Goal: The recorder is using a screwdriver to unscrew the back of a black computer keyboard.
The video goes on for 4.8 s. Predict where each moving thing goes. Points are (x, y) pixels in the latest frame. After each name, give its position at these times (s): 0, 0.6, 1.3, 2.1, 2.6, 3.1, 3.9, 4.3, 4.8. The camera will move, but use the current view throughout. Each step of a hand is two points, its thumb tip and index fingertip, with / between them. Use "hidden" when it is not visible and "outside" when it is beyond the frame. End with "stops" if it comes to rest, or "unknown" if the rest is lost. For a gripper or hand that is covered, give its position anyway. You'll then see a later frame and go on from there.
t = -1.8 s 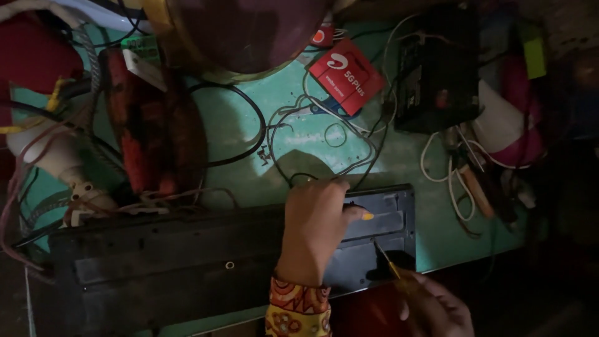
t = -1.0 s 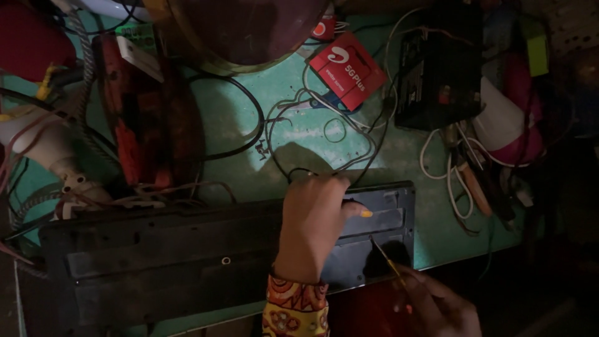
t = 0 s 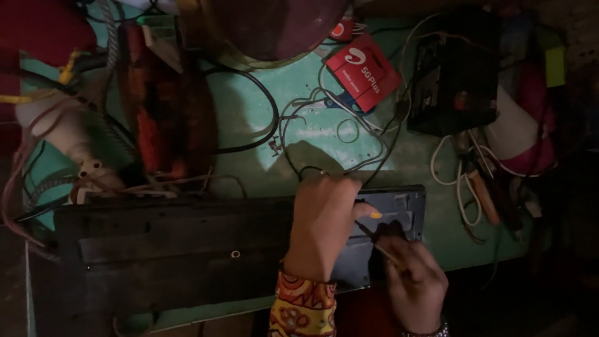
yellow-handled screwdriver: (387, 255) (393, 248) (391, 248) (435, 186) (280, 128) (366, 163) (502, 219) (477, 224) (462, 226)
left hand: (375, 210)/(349, 204) (374, 210)/(346, 207) (376, 212)/(346, 210) (368, 205)/(349, 203) (367, 204)/(346, 201) (365, 178)/(345, 163) (366, 174)/(357, 155) (384, 184)/(371, 156) (412, 186)/(398, 161)
right hand: (393, 258)/(390, 236) (382, 247)/(387, 242) (389, 255)/(395, 243) (397, 185)/(404, 175) (274, 139)/(270, 128) (560, 217)/(554, 200) (513, 222)/(515, 218) (484, 227)/(490, 220) (465, 224)/(470, 221)

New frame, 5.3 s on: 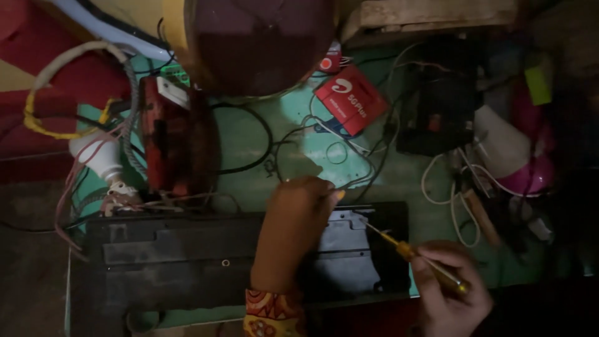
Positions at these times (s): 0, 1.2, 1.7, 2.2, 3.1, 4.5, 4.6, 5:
yellow-handled screwdriver: (416, 256) (390, 249) (387, 245) (383, 241) (400, 256) (425, 245) (408, 240) (400, 243)
left hand: (339, 195)/(332, 189) (336, 208)/(329, 210) (332, 224)/(327, 218) (327, 221)/(327, 215) (319, 220)/(324, 218) stops
right hand: (420, 255)/(426, 252) (387, 251)/(393, 238) (380, 246)/(386, 240) (393, 260)/(385, 241) (399, 261)/(399, 249) (428, 249)/(436, 234) (420, 243)/(428, 233) (406, 250)/(412, 237)

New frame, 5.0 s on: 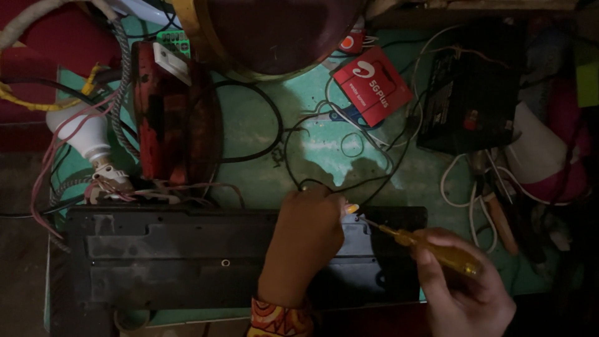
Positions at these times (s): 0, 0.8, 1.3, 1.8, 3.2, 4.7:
yellow-handled screwdriver: (421, 245) (416, 253) (409, 254) (405, 251) (401, 246) (412, 246)
left hand: (332, 214)/(335, 214) (330, 216)/(335, 213) (332, 215)/(338, 209) (334, 214)/(338, 214) (341, 215)/(339, 215) (344, 221)/(340, 219)
right hand: (428, 254)/(434, 240) (422, 268)/(424, 246) (412, 269)/(414, 246) (404, 257)/(413, 242) (417, 267)/(438, 248) (433, 273)/(444, 255)

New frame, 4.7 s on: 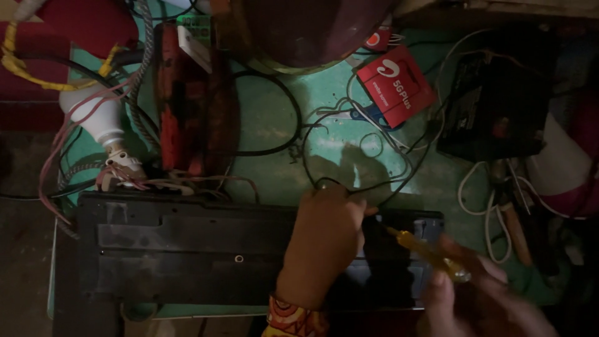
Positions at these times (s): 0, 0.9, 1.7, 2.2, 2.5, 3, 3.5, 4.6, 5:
yellow-handled screwdriver: (423, 250) (427, 249) (426, 248) (424, 248) (423, 249) (428, 249) (427, 253) (450, 252) (446, 252)
right hand: (444, 279)/(457, 261) (451, 266)/(457, 243) (430, 268)/(454, 258) (449, 273)/(451, 255) (432, 263)/(452, 264) (438, 263)/(458, 255) (439, 275)/(467, 267) (508, 264)/(492, 258) (506, 273)/(493, 261)

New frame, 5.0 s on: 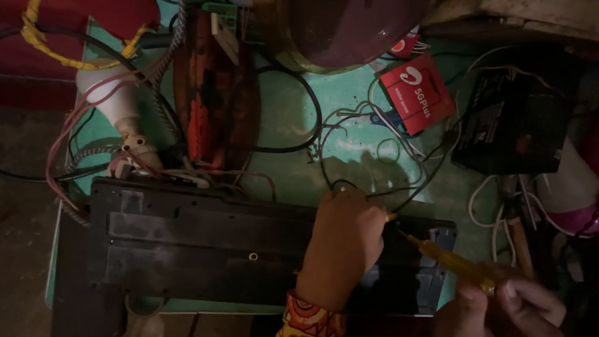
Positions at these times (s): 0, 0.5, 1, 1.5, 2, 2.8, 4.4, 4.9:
yellow-handled screwdriver: (446, 259) (443, 259) (440, 260) (436, 258) (439, 260) (447, 267) (454, 273) (448, 266)
left hand: (382, 223)/(373, 225) (377, 229)/(370, 229) (371, 230)/(365, 234) (373, 226)/(366, 231) (375, 228)/(365, 234) (377, 230)/(370, 228) (365, 219)/(365, 217) (373, 215)/(360, 228)
right hand: (505, 283)/(491, 270) (497, 280)/(480, 269) (483, 304)/(484, 283) (453, 281)/(477, 267) (461, 286)/(487, 271) (469, 297)/(483, 286) (502, 287)/(505, 290) (474, 277)/(484, 282)

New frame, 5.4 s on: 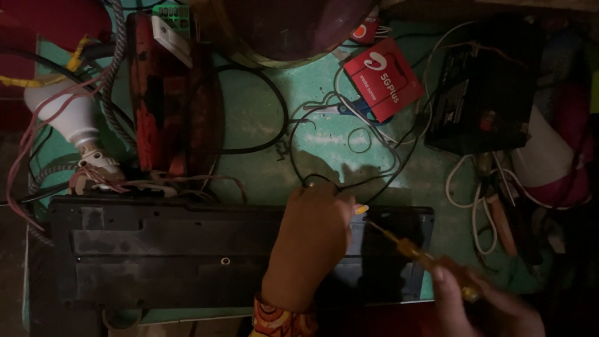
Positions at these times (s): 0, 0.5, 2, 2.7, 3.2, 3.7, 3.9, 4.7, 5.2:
yellow-handled screwdriver: (423, 259) (420, 253) (413, 260) (405, 264) (414, 258) (448, 249) (453, 269) (410, 280) (415, 278)
left hand: (347, 216)/(340, 220) (345, 223)/(346, 206) (343, 208)/(337, 214) (346, 212)/(340, 215) (341, 220)/(342, 212) (348, 206)/(335, 218) (342, 216)/(345, 205) (352, 220)/(353, 215) (358, 220)/(359, 214)
right hand: (467, 287)/(473, 269) (455, 287)/(438, 279) (478, 279)/(470, 284) (435, 290)/(425, 275) (423, 278)/(435, 259) (461, 267)/(477, 253) (500, 308)/(495, 289) (439, 297)/(425, 289) (439, 295)/(429, 290)

